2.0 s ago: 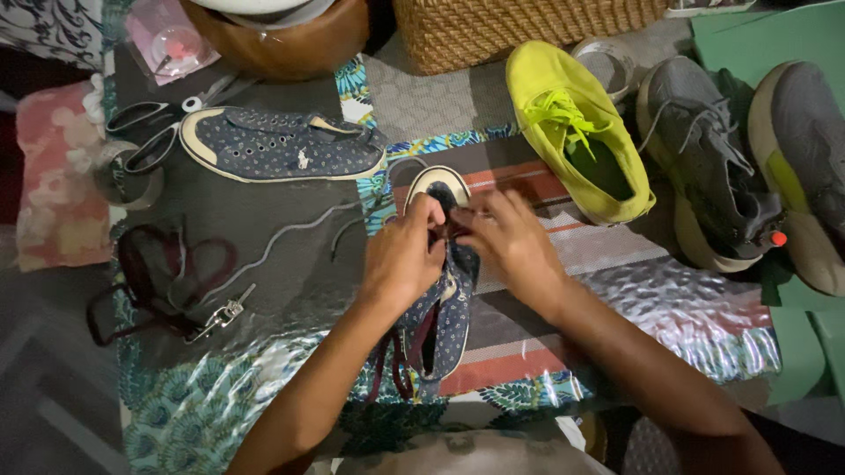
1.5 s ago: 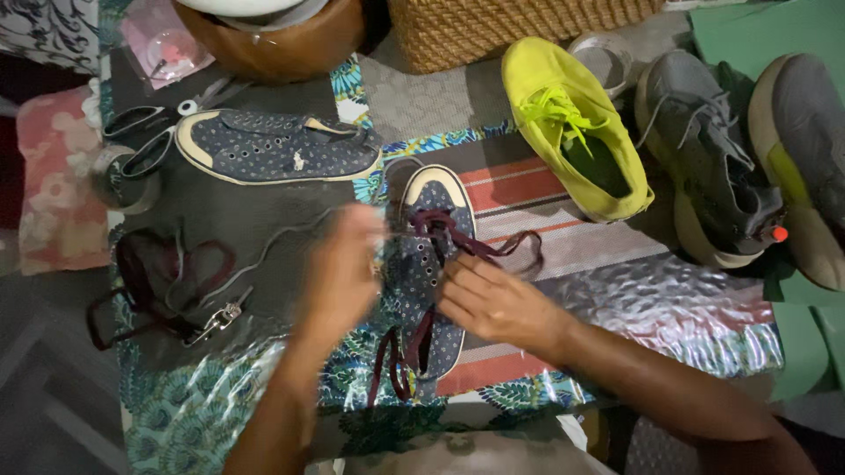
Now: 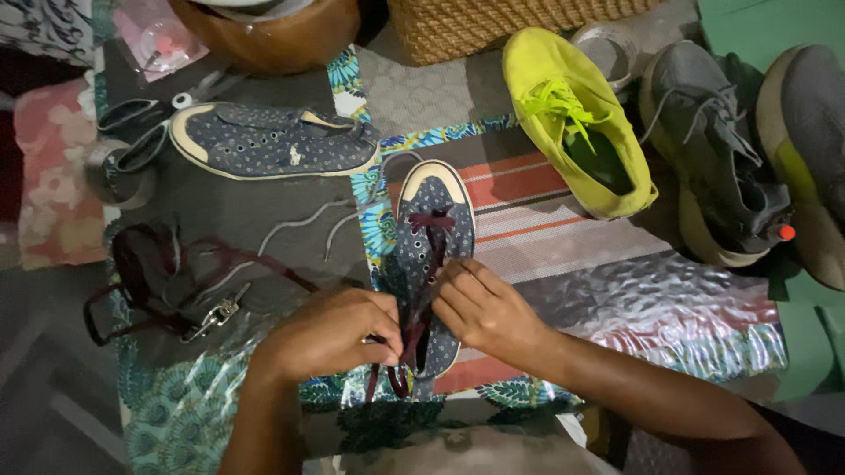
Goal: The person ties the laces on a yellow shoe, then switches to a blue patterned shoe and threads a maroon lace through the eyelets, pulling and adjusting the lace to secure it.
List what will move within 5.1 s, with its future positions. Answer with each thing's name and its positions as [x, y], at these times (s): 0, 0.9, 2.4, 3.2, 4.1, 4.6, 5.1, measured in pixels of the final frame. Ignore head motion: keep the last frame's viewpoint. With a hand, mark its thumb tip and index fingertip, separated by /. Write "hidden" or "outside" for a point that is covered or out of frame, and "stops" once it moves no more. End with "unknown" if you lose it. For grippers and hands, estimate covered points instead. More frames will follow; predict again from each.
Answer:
blue patterned sneaker: [430, 268] [449, 263] [448, 260] [450, 259] [459, 254] stops
maroon shoelace: [433, 237] [444, 221] [440, 224] [444, 222] [459, 211] stops
left hand: [390, 364]/[393, 354] [333, 243]/[334, 238] [427, 284]/[417, 229] [438, 285]/[420, 240] [181, 223]/[167, 208] [325, 211]/[320, 207] [419, 217]/[424, 206]
right hand: [453, 310]/[439, 289] [481, 288]/[465, 268] [439, 274]/[449, 249] [462, 287]/[460, 267] [831, 198]/[818, 197] [626, 224]/[619, 185] [509, 238]/[489, 178]

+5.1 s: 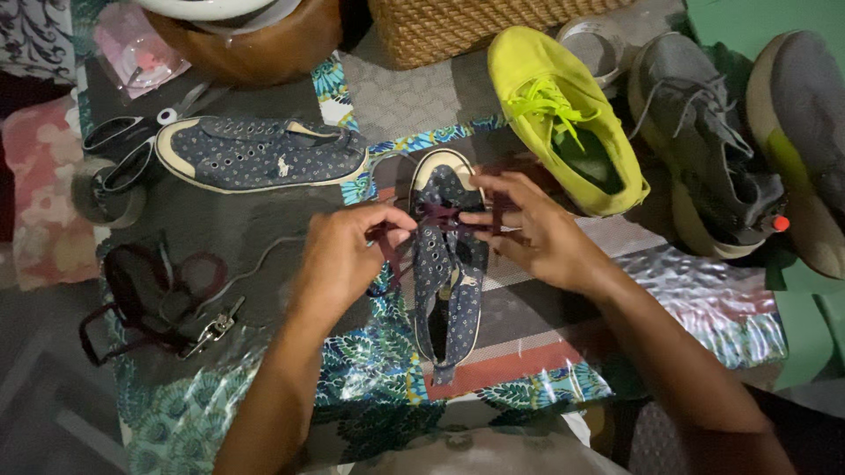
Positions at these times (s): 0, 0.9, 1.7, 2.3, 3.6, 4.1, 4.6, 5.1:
maroon shoelace: [440, 216] [438, 222] [438, 218] [448, 223] [451, 216] [447, 218] [429, 218] [457, 220]
left hand: [404, 228]/[409, 216] [390, 220]/[407, 208] [393, 225]/[414, 213] [447, 254]/[446, 227] [446, 252]/[445, 227] [435, 253]/[429, 244] [215, 290]/[202, 285] [435, 232]/[427, 226]
right hand: [495, 244]/[473, 185] [474, 229]/[487, 203] [470, 229]/[478, 203] [465, 246]/[473, 217] [471, 237]/[478, 216] [448, 279]/[490, 215] stops

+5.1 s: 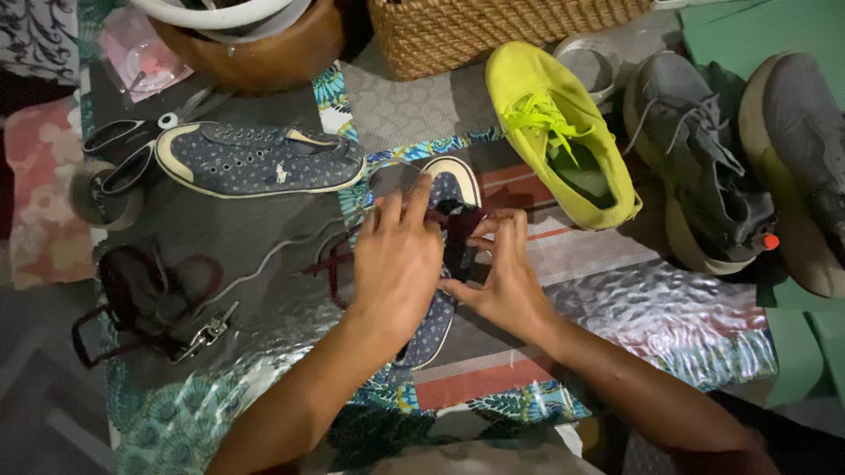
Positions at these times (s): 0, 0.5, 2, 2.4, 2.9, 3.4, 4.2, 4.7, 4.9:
blue patterned sneaker: [444, 264] [431, 261] [432, 264] [429, 269] [427, 270] [430, 272] [421, 271] [411, 255] [410, 253]
maroon shoelace: [452, 224] [428, 224] [434, 229] [431, 232] [433, 231] [425, 225] [417, 232] [411, 223] [409, 217]
left hand: [430, 236]/[422, 229] [376, 319]/[369, 318] [398, 370]/[414, 363] [400, 265]/[396, 244] [418, 255]/[420, 238] [404, 276]/[409, 240] [403, 254]/[396, 224] [390, 235]/[387, 205] [392, 235]/[379, 201]
right hand: [439, 282]/[481, 221] [441, 282]/[482, 222] [447, 276]/[467, 243] [453, 280]/[461, 267] [445, 280]/[442, 261] [444, 274]/[438, 238] [432, 304]/[434, 298] [428, 259]/[435, 249] [410, 243]/[415, 220]

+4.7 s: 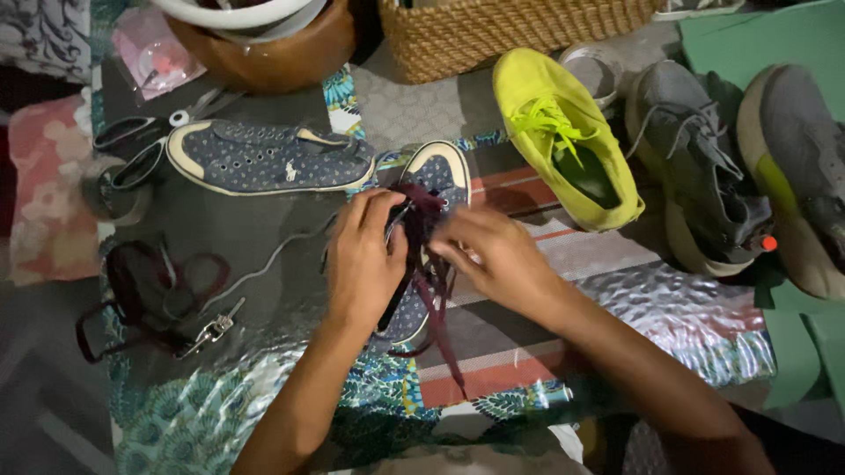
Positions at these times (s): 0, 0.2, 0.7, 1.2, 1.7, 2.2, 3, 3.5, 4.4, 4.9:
maroon shoelace: [420, 216] [416, 212] [412, 211] [413, 216] [418, 208] [425, 206] [408, 236] [410, 238] [416, 263] [411, 251]
left hand: [398, 228]/[396, 198] [401, 229]/[389, 195] [395, 224]/[376, 193] [389, 227]/[390, 200] [409, 209]/[403, 198] [404, 211]/[395, 207] [384, 250]/[390, 235] [403, 237]/[390, 237] [393, 250]/[391, 244] [396, 256]/[393, 247]
right hand: [437, 252]/[443, 242] [417, 237]/[423, 214] [427, 334]/[424, 322] [446, 396]/[437, 386] [429, 229]/[436, 214] [443, 223]/[447, 215] [417, 209]/[414, 196] [411, 208]/[406, 197] [414, 207]/[405, 196] [419, 230]/[410, 216]

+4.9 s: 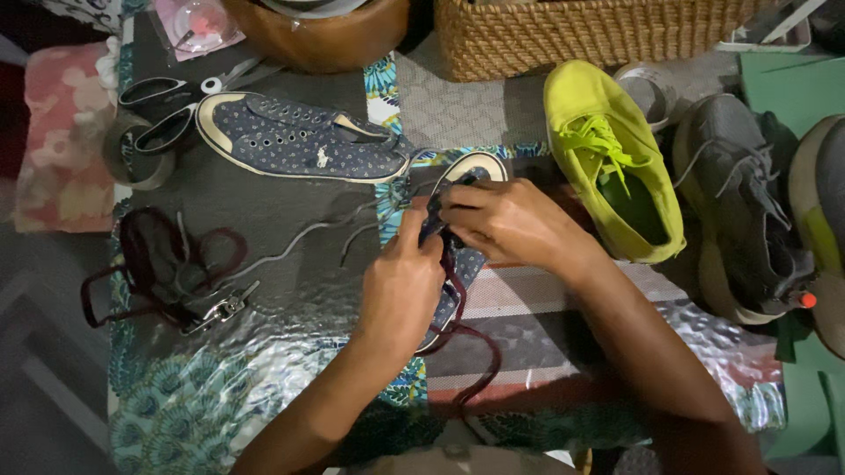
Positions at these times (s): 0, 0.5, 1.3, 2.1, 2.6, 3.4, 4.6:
maroon shoelace: [449, 257] [461, 219] [464, 224] [465, 227] [467, 225] [460, 229] [460, 228]
left hand: [431, 260]/[430, 251] [445, 283]/[431, 271] [434, 262]/[454, 241] [457, 262]/[451, 253] [450, 261]/[446, 238] [453, 277]/[430, 264] [337, 205]/[343, 211]
right hand: [460, 236]/[452, 221] [480, 235]/[484, 211] [483, 265]/[498, 225] [479, 244]/[490, 232] [457, 285]/[491, 265] [481, 280]/[493, 272] [481, 277]/[497, 271]

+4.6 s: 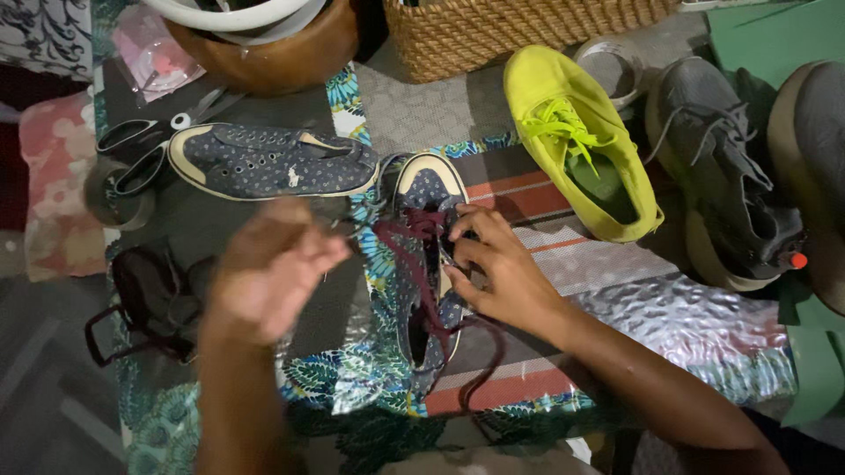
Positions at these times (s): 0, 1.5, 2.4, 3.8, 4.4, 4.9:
left hand: [288, 223]/[294, 227] [137, 272]/[131, 259] [390, 241]/[353, 194] [399, 267]/[401, 261] [389, 253]/[401, 239] [401, 254]/[402, 241]
right hand: [449, 274]/[463, 266] [445, 276]/[431, 253] [428, 263]/[427, 241] [427, 262]/[428, 247] [429, 272]/[434, 258] [436, 275]/[431, 255]

